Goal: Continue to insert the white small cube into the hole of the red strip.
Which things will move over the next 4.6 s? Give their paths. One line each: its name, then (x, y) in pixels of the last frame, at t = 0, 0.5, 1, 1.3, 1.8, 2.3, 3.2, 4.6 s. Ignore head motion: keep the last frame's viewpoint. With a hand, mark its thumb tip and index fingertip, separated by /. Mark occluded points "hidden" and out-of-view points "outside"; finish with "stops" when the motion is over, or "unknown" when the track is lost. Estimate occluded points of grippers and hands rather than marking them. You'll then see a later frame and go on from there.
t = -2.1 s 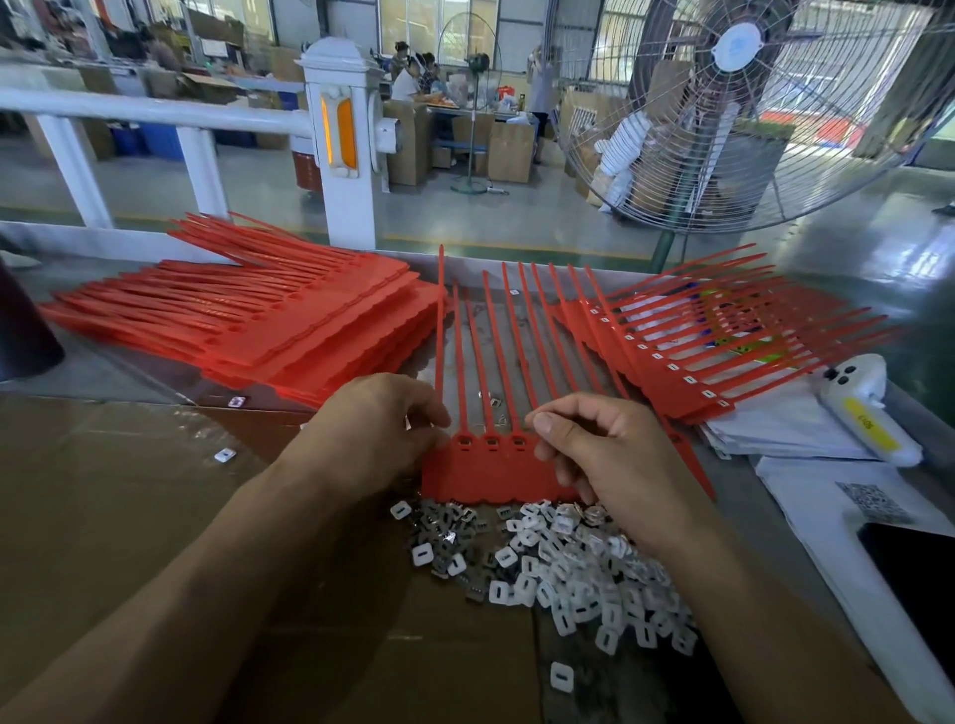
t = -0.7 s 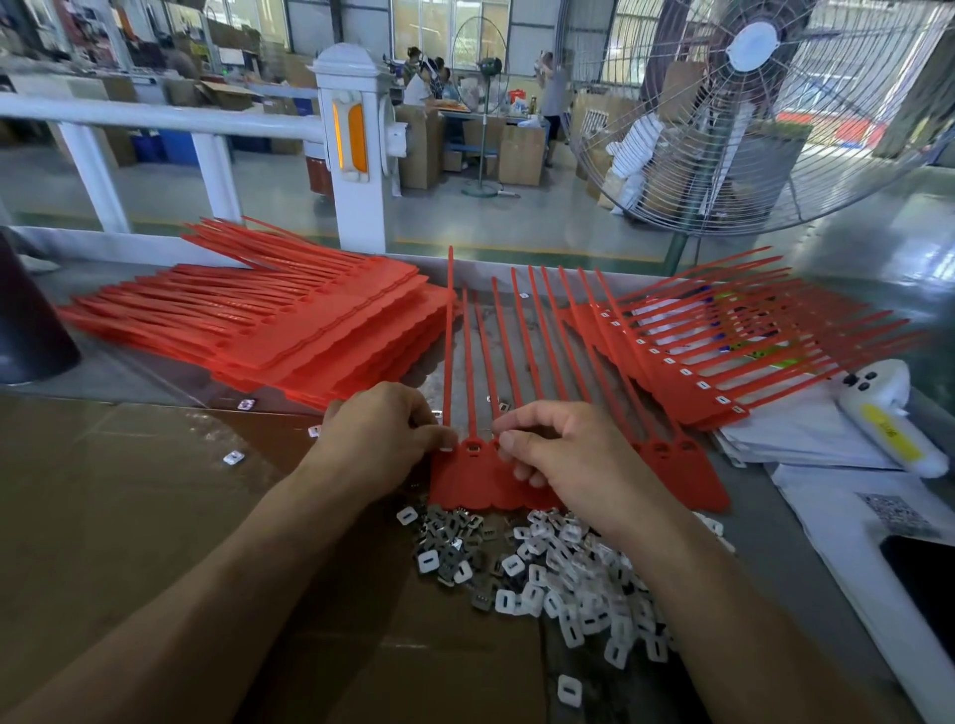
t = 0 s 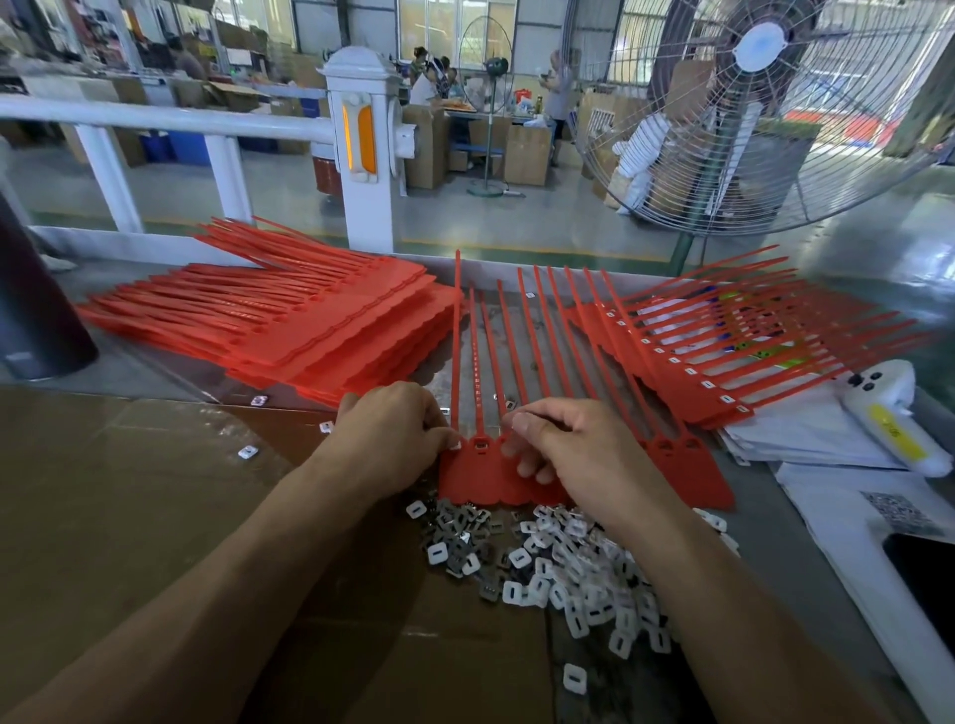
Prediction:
small white square insert: hidden (514, 430) (514, 418) (513, 423) (480, 432) (482, 440) hidden (482, 446)
left hand: (461, 425)/(445, 431) (460, 424)/(444, 432) (472, 399)/(472, 396) (510, 429)/(517, 409) (484, 426)/(480, 422) (479, 434)/(484, 416) (479, 446)/(503, 432) (482, 459)/(479, 432)
right hand: (519, 414)/(500, 425) (519, 413)/(505, 418) (522, 412)/(516, 426) (525, 417)/(511, 430) (528, 408)/(517, 418) (526, 413)/(516, 422) (529, 429)/(523, 433) (521, 425)/(503, 412)

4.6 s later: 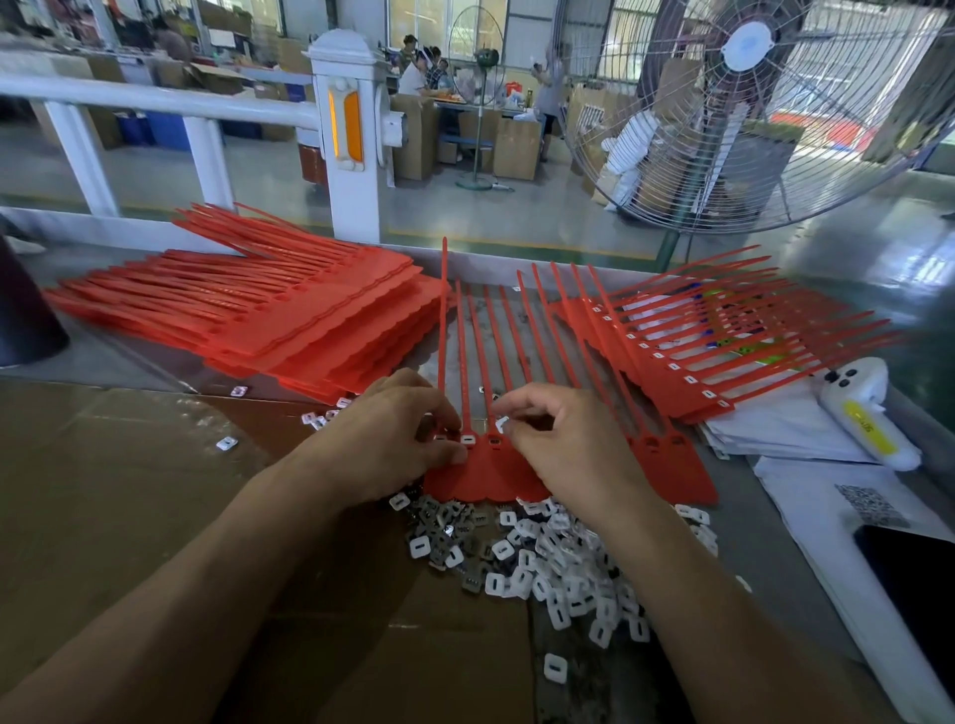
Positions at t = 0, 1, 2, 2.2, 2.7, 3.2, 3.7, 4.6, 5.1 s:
small white square insert: hidden hidden hidden hidden hidden (513, 533) (528, 432) (522, 439) (518, 442)
right hand: (507, 417)/(488, 404) (495, 431)/(484, 414) (497, 444)/(488, 443) (497, 451)/(489, 441) (520, 528)/(525, 517) (513, 532)/(516, 515) (531, 429)/(517, 424) (545, 420)/(521, 414) (543, 438)/(510, 434)

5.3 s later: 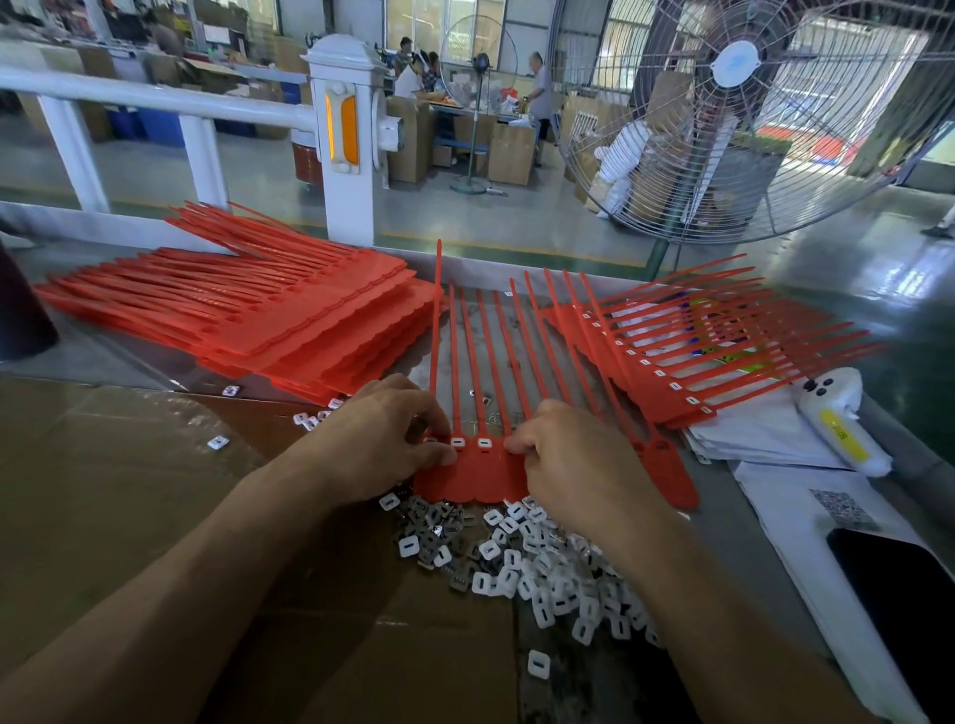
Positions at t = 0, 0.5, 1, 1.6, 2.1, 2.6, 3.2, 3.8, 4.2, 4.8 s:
small white square insert: hidden hidden (510, 500) (547, 430) (534, 442) (536, 442) (533, 443) hidden hidden (533, 446)
right hand: (538, 445)/(500, 449) (510, 503)/(508, 493) (505, 498)/(512, 489) (547, 425)/(540, 421) (534, 431)/(522, 430) (537, 435)/(525, 424) (532, 436)/(527, 417) (532, 447)/(532, 456) (533, 443)/(542, 479) (539, 462)/(524, 453)

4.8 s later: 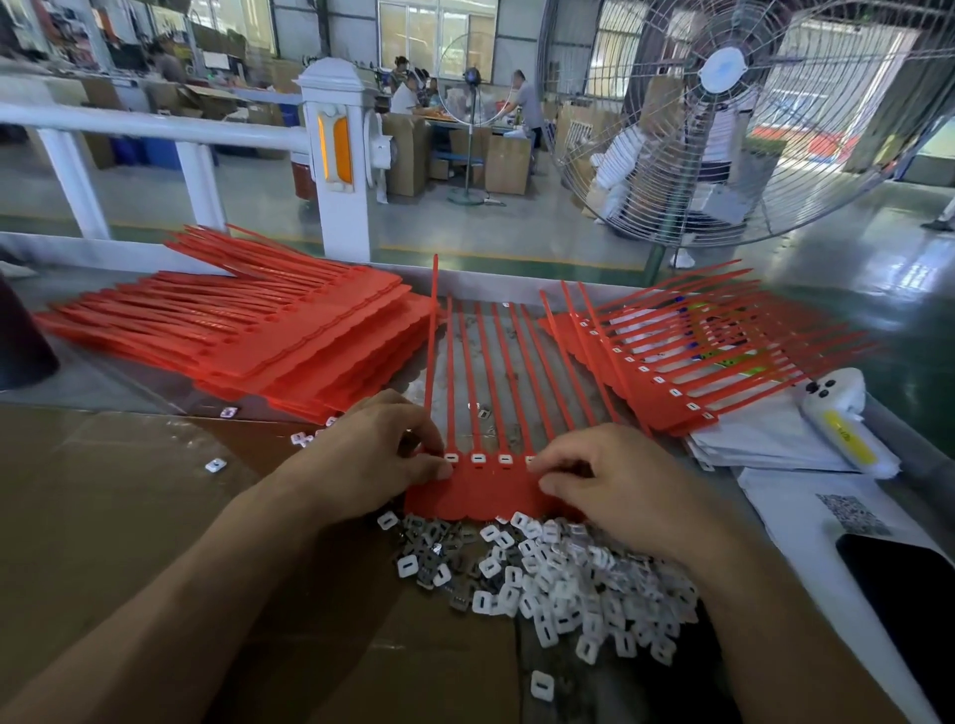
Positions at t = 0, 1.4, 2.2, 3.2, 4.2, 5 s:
small white square insert: hidden (546, 535) (565, 450) (557, 461) stops
right hand: (536, 477)/(521, 469) (541, 522)/(546, 516) (561, 452)/(559, 445) (567, 459)/(546, 450) (556, 482)/(548, 475) (557, 550)/(560, 529)

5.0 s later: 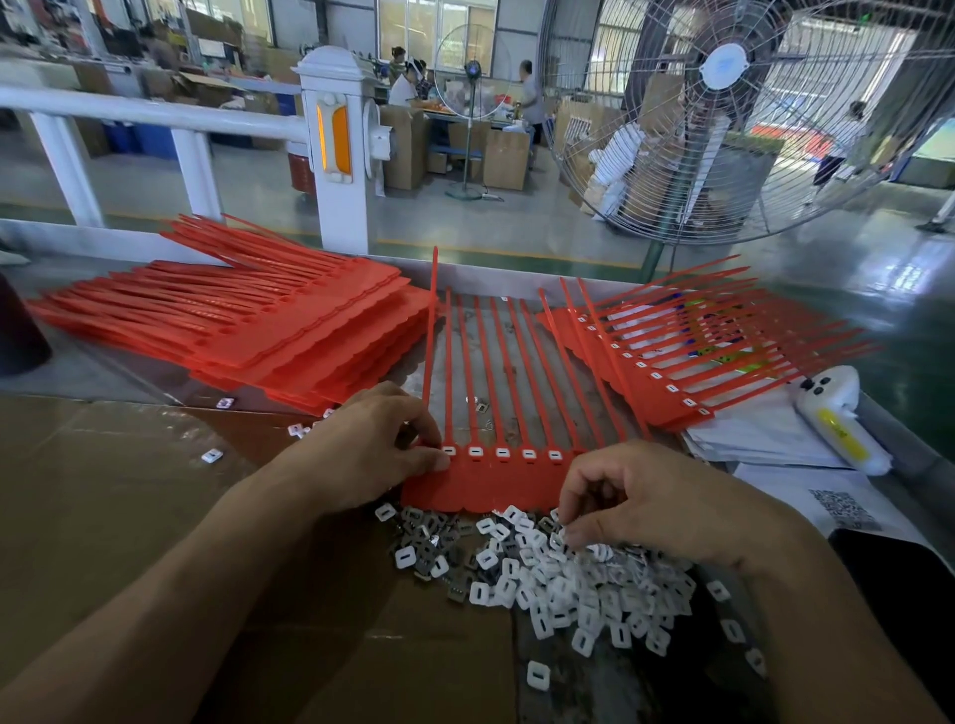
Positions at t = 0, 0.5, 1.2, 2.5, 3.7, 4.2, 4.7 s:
small white square insert: (564, 536) (563, 500) (585, 446) hidden (539, 435) (563, 443) (584, 450)
left hand: (448, 457)/(441, 442) (449, 459)/(441, 442) (447, 459)/(439, 444) (488, 518)/(493, 494) (377, 409)/(384, 410) (426, 405)/(431, 403) (478, 472)/(478, 429)
right hand: (555, 542)/(557, 521) (560, 496)/(546, 485) (580, 447)/(575, 435) (510, 492)/(513, 485) (537, 434)/(528, 423) (581, 406)/(581, 415) (588, 430)/(585, 442)

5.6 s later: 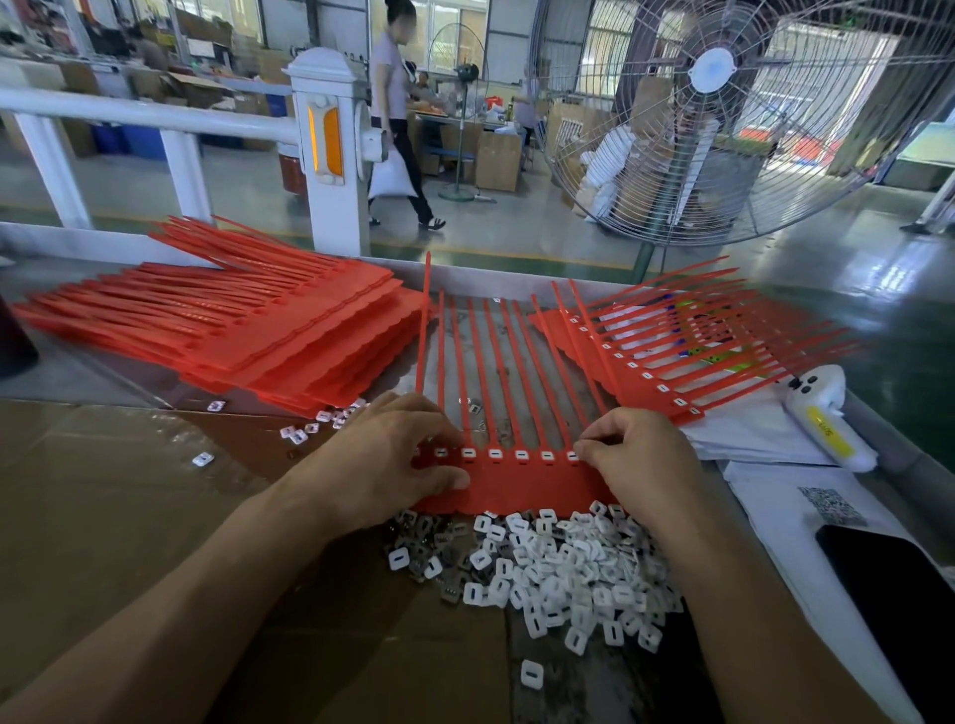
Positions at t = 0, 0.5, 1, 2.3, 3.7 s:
small white square insert: hidden hidden (542, 524) (584, 439) (596, 456)
right hand: (576, 440)/(578, 442) (569, 436)/(571, 441) (540, 518)/(540, 508) (584, 429)/(578, 439) (599, 445)/(599, 449)

